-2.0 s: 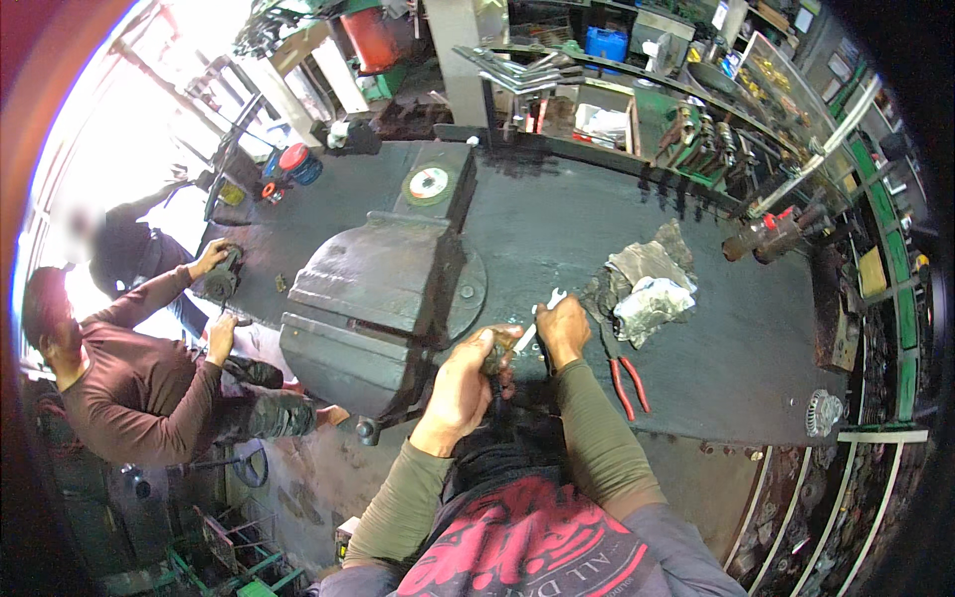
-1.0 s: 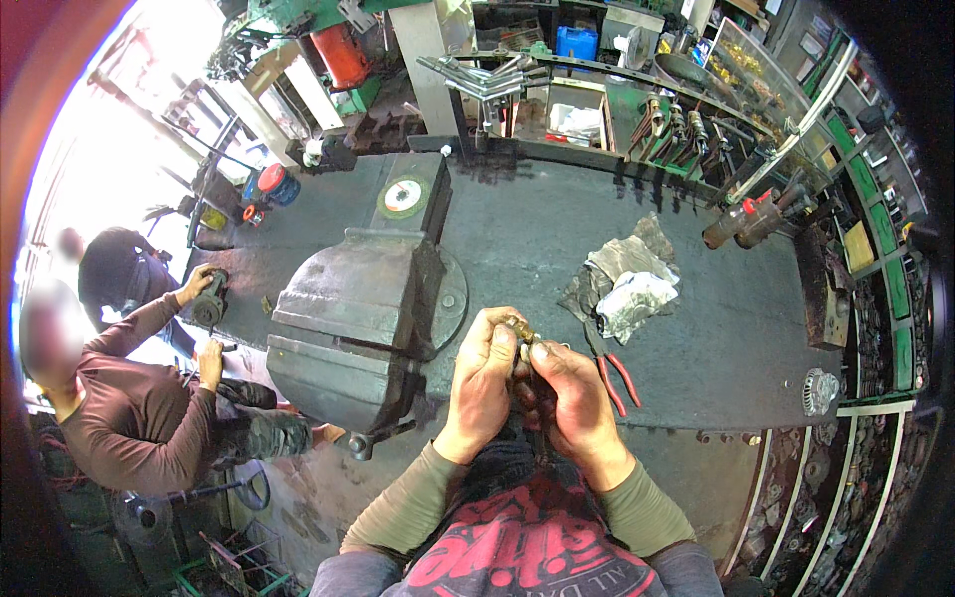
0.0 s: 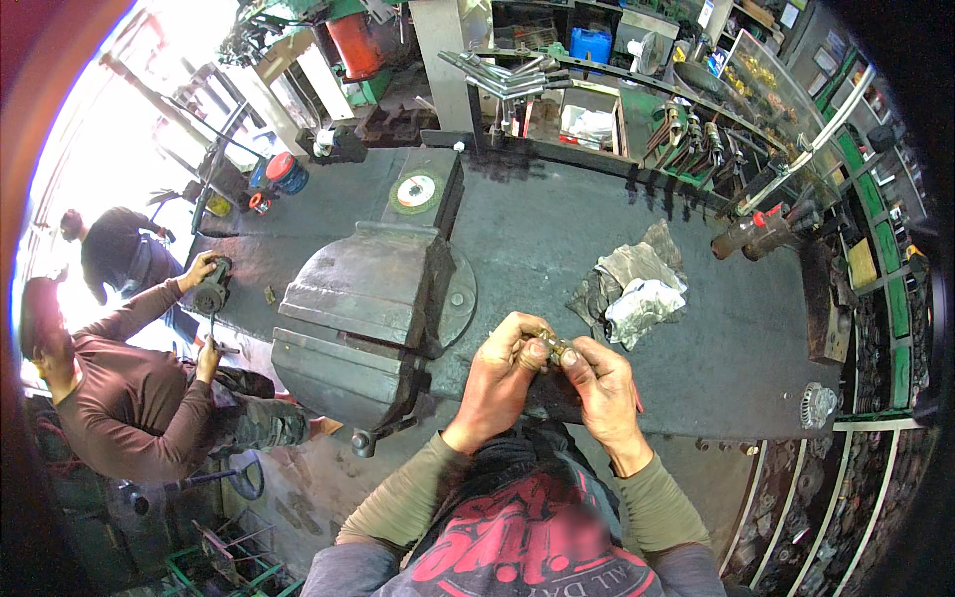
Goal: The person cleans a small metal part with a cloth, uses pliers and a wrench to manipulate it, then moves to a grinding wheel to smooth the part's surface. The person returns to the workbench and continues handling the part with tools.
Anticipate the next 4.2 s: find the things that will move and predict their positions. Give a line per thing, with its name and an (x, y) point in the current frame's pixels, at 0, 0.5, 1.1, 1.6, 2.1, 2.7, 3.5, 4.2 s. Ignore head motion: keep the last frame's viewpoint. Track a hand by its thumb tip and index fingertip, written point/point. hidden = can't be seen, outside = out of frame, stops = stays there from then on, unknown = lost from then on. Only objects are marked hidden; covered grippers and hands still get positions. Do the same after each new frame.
short black battery cable with metal terminal clamp: (548, 352) (558, 342) (560, 367) (558, 356) (579, 360) (577, 361) (560, 352) (585, 367)
silver combination wrench: hidden hidden (590, 365) (619, 368) (595, 411) (584, 415) (618, 395) (591, 420)
left hand: (544, 340)/(549, 338) (546, 326)/(559, 327) (560, 347)/(566, 365) (558, 330)/(569, 350) (574, 340)/(587, 348) (573, 343)/(588, 346) (571, 339)/(576, 358) (583, 353)/(591, 355)
right hand: (561, 353)/(552, 359) (574, 341)/(567, 368) (574, 375)/(583, 373) (596, 375)/(601, 387) (606, 358)/(588, 374) (602, 355)/(584, 373) (605, 394)/(608, 399) (601, 368)/(583, 380)

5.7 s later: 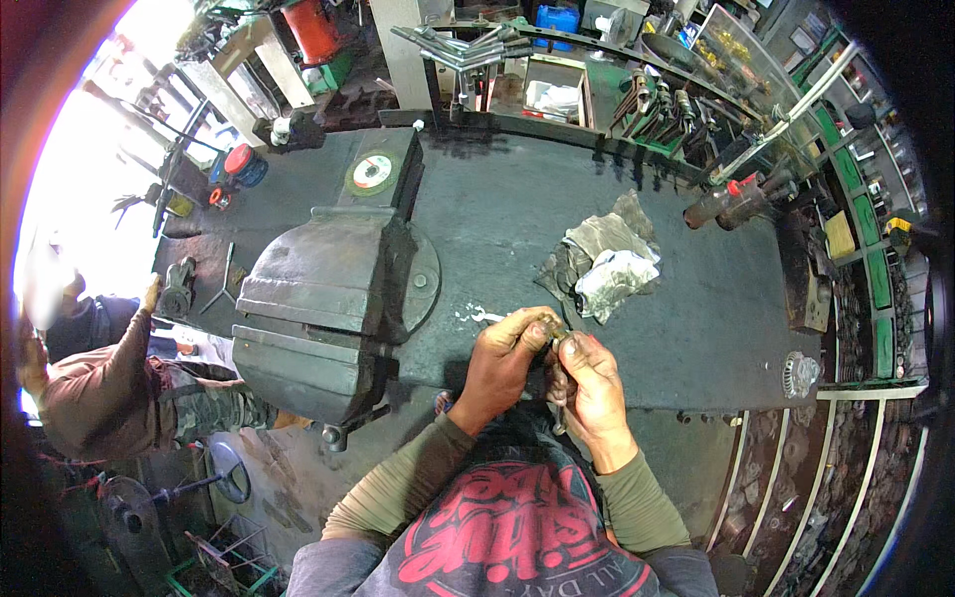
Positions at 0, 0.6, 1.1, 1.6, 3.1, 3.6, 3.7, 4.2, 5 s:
short black battery cable with metal terminal clamp: (549, 334) (527, 326) (547, 332) (548, 328) (526, 332) (544, 338) (544, 339) (532, 349) (532, 347)
silver combination wrench: (558, 388) (590, 364) (544, 394) (558, 381) (620, 356) (552, 396) (562, 373) (627, 351) (621, 360)
left hand: (546, 324)/(553, 322) (531, 312)/(538, 329) (544, 317)/(551, 312) (544, 319)/(549, 314) (527, 325)/(531, 321) (540, 338)/(548, 320) (540, 338)/(549, 321) (531, 340)/(532, 335) (531, 340)/(529, 332)
right hand: (571, 336)/(557, 359) (573, 358)/(578, 372) (575, 328)/(550, 346) (568, 329)/(555, 353) (571, 358)/(577, 356) (576, 334)/(555, 353) (576, 334)/(557, 354) (570, 371)/(572, 363) (571, 380)/(574, 368)

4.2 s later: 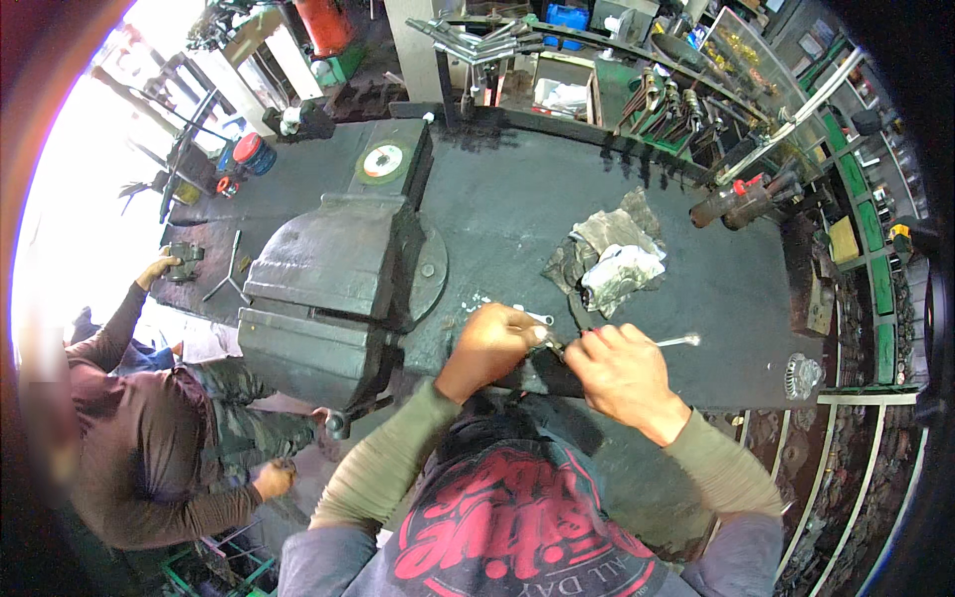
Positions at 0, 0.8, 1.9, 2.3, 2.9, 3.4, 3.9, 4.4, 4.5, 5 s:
short black battery cable with metal terminal clamp: (540, 340) (541, 337) (563, 384) (558, 381) (539, 377) (540, 371) (523, 376) (522, 382) (517, 379) (509, 385)
silver combination wrench: (634, 345) (629, 353) (591, 384) (584, 372) (554, 392) (569, 394) (554, 352) (548, 374) (543, 361) (541, 372)
left hand: (539, 331)/(540, 326) (540, 331)/(537, 323) (556, 376)/(548, 366) (547, 372)/(538, 361) (529, 371)/(522, 362) (533, 363)/(525, 354) (512, 364)/(516, 357) (504, 365)/(520, 358) (498, 368)/(517, 361) (490, 365)/(509, 361)
right hand: (578, 363)/(580, 354) (578, 372)/(582, 360) (570, 378)/(577, 374) (563, 366)/(567, 363) (545, 378)/(547, 375) (552, 347)/(549, 363) (529, 360)/(533, 354) (531, 368)/(524, 355) (526, 366)/(525, 352) (535, 369)/(505, 352)

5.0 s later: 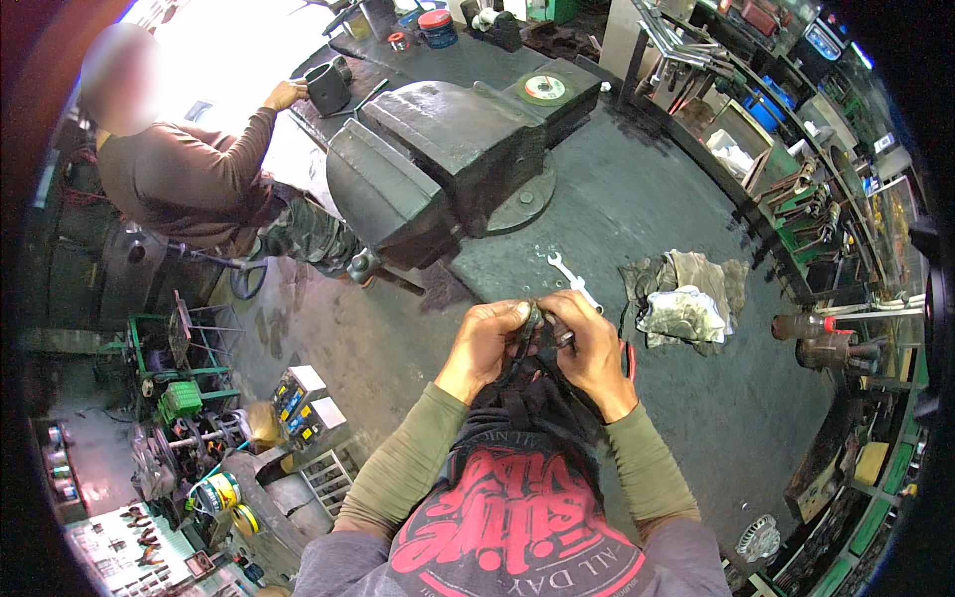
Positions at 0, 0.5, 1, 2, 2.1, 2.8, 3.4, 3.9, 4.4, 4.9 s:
short black battery cable with metal terminal clamp: (528, 331) (537, 327) (547, 338) (545, 337) (548, 333) (577, 344) (312, 376) (188, 340) (158, 256) (187, 151)
silver combination wrench: (563, 336) (609, 334) (629, 294) hidden hidden (606, 293) (606, 293) hidden hidden hidden
left hand: (524, 305)/(543, 313) (547, 309)/(552, 310) (606, 346)/(602, 344) (527, 303)/(544, 306) (529, 301)/(546, 306) (579, 357)/(569, 350) (300, 381)/(306, 378) (190, 350)/(192, 349) (158, 258)/(161, 262) (186, 149)/(193, 147)
right hand: (559, 334)/(544, 297) (600, 322)/(604, 312) (617, 295)/(612, 284) (549, 337)/(534, 316) (550, 332)/(537, 311) (631, 302)/(632, 280) (320, 364)/(321, 345) (189, 328)/(183, 313) (157, 247)/(158, 239) (188, 140)/(192, 135)

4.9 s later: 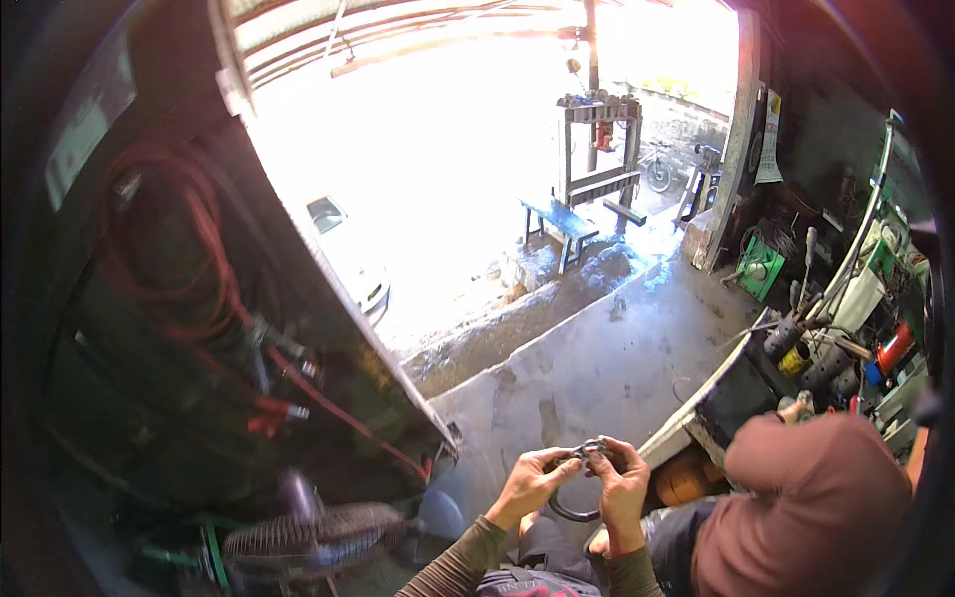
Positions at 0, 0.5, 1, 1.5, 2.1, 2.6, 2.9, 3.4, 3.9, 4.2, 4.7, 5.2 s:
short black battery cable with metal terminal clamp: (575, 467) (579, 281) (610, 190) (636, 158) (657, 158) (672, 152) (676, 151) (688, 156) stops
left hand: (576, 464)/(580, 457) (581, 275)/(581, 284) (614, 182)/(616, 192) (637, 153)/(640, 159) (659, 155)/(660, 160) (673, 150)/(673, 154) (677, 150)/(677, 152) (687, 155)/(687, 156) stops
right hand: (594, 451)/(598, 439) (590, 268)/(591, 265) (642, 200)/(641, 203) (663, 175)/(661, 176) (672, 188)/(671, 189) (692, 175)/(692, 176) (699, 169)/(705, 169) (704, 172)/(708, 171) (696, 158)/(695, 159) stops

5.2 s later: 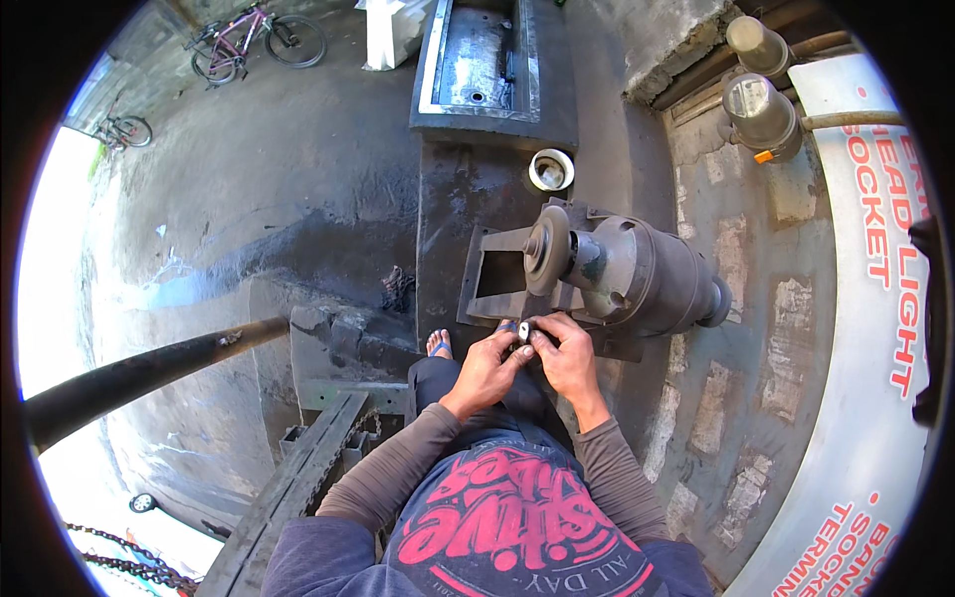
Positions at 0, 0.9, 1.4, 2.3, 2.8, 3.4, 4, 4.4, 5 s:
short black battery cable with metal terminal clamp: (522, 333) (532, 310) (534, 314) (536, 315) (523, 311) (523, 314) (531, 343) (550, 356) (541, 367)
left hand: (531, 347)/(524, 341) (532, 316)/(542, 314) (529, 307)/(542, 314) (537, 331)/(532, 333) (532, 322)/(511, 319) (536, 321)/(515, 320) (536, 359)/(519, 352) (539, 383)/(534, 379) (547, 387)/(532, 369)
right hand: (535, 330)/(533, 320) (536, 337)/(544, 307) (526, 331)/(541, 309) (531, 349)/(542, 321) (542, 313)/(528, 319) (545, 308)/(532, 310) (549, 349)/(531, 339) (560, 382)/(550, 350) (562, 383)/(548, 358)

